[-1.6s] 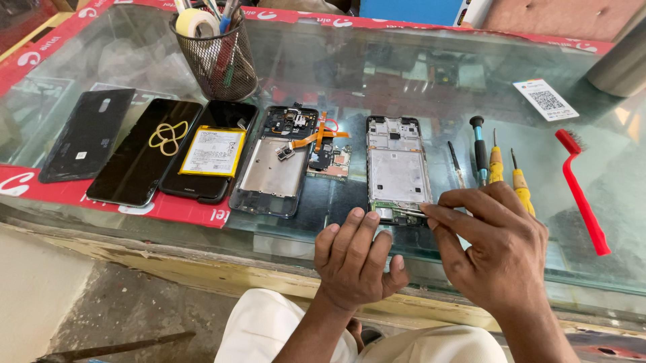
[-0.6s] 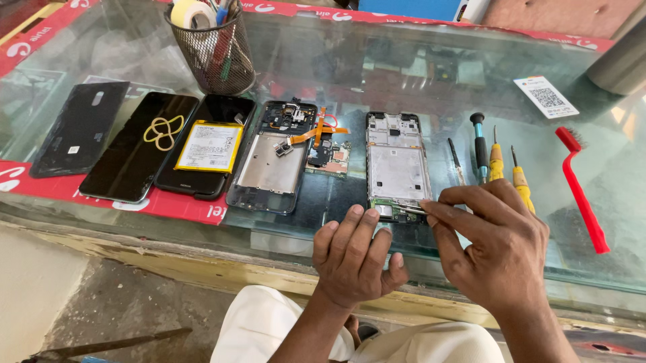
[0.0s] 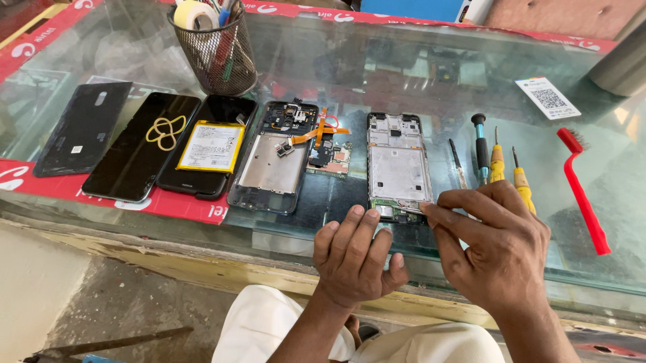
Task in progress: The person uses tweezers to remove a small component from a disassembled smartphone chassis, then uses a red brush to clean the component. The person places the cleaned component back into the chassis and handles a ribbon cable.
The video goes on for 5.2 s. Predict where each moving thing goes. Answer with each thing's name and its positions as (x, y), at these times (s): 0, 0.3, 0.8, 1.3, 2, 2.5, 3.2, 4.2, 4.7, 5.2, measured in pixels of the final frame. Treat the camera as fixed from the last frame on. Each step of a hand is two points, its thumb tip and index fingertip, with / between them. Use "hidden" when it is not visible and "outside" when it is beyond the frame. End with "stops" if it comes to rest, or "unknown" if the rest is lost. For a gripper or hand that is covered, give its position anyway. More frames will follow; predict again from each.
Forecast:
silver metal tweezers: (416, 211) (415, 210) (417, 211) (417, 212) (417, 212) (417, 214) (423, 209) (427, 225) (422, 222) (419, 219)
left hand: (397, 254)/(387, 229) (395, 253)/(384, 229) (397, 254)/(385, 230) (396, 255)/(386, 231) (395, 254)/(384, 230) (396, 255)/(386, 232) (398, 257)/(387, 233) (393, 277)/(388, 250) (396, 274)/(385, 248) (394, 273)/(384, 245)
right hand: (438, 220)/(428, 208) (440, 223)/(427, 207) (440, 222)/(428, 207) (440, 223)/(428, 209) (439, 220)/(428, 208) (442, 221)/(430, 210) (447, 221)/(439, 201) (449, 231)/(437, 210) (447, 223)/(430, 209) (444, 221)/(431, 209)

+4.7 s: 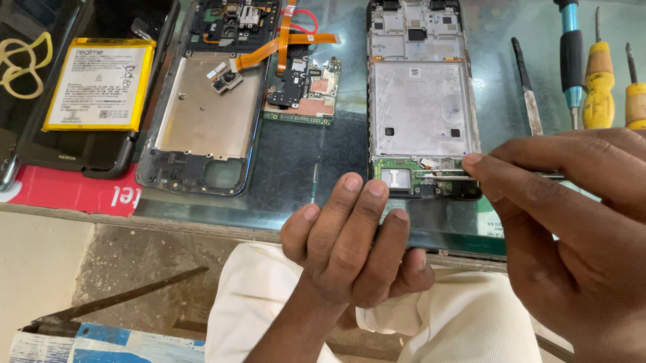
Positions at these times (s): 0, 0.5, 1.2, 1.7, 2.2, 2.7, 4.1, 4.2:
silver metal tweezers: (456, 176) (452, 171) (453, 172) (441, 169) (449, 168) (449, 170) stops
right hand: (496, 176)/(472, 156) (491, 173)/(474, 156) (491, 173)/(468, 159) (489, 182)/(465, 168) (496, 178)/(476, 162) (493, 179)/(475, 170) (488, 172)/(472, 159) (490, 175)/(474, 166)

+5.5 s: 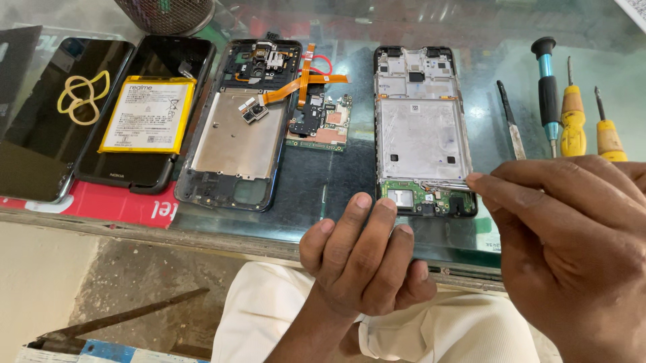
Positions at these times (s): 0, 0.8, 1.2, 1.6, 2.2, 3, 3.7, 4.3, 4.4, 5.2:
silver metal tweezers: (456, 186) (476, 172) (445, 183) (445, 181) (446, 183) (444, 181) (445, 180) (511, 156) (517, 157) (473, 189)
left hand: (417, 264)/(405, 227) (413, 259)/(400, 222) (413, 255)/(405, 220) (417, 256)/(408, 222) (420, 254)/(411, 218) (414, 247)/(404, 212) (416, 247)/(407, 211) (413, 246)/(406, 210) (413, 244)/(406, 208) (424, 249)/(416, 190)
right hand: (491, 191)/(480, 177) (495, 174)/(494, 160) (482, 190)/(456, 172) (488, 194)/(460, 175) (489, 194)/(464, 174) (471, 185)/(459, 169) (483, 187)/(459, 176) (529, 176)/(537, 145) (531, 172)/(541, 144) (511, 198)/(498, 192)

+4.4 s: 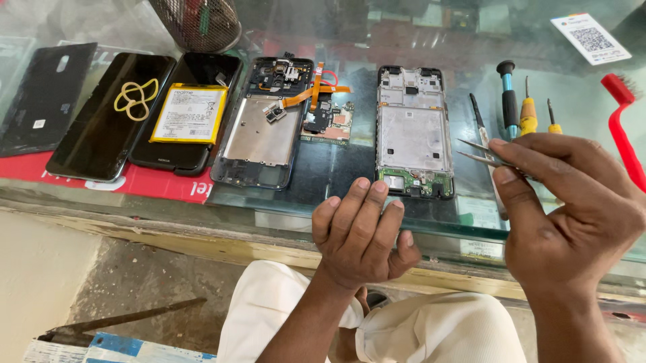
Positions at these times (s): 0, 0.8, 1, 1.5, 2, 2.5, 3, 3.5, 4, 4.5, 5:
silver metal tweezers: (487, 155) (453, 183) stops
left hand: (404, 233)/(398, 201) (414, 234)/(407, 187) stops
right hand: (499, 168)/(504, 144) (485, 190)/(473, 185) (486, 190)/(476, 183) (492, 190)/(476, 188) (487, 190)/(476, 185) (489, 185)/(480, 184) (486, 192)/(476, 188) (489, 192)/(476, 192) (490, 191)/(476, 189) (483, 188)/(474, 189) (484, 185)/(477, 185)

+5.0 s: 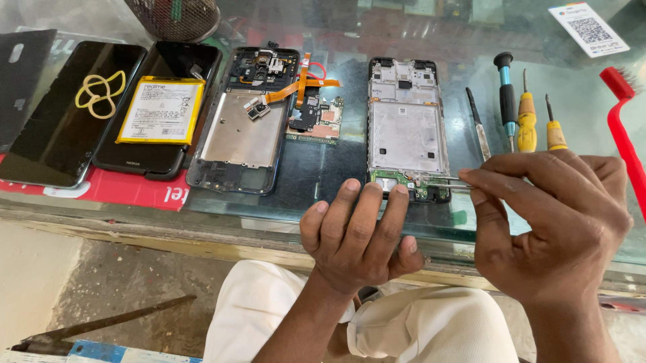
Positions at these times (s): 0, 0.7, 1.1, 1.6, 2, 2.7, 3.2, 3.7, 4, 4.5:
right hand: (479, 184)/(473, 184) (492, 191)/(471, 189) (488, 184)/(472, 188) (487, 190)/(469, 185) (495, 197)/(470, 183) (469, 184)/(465, 177) (481, 193)/(466, 179) stops

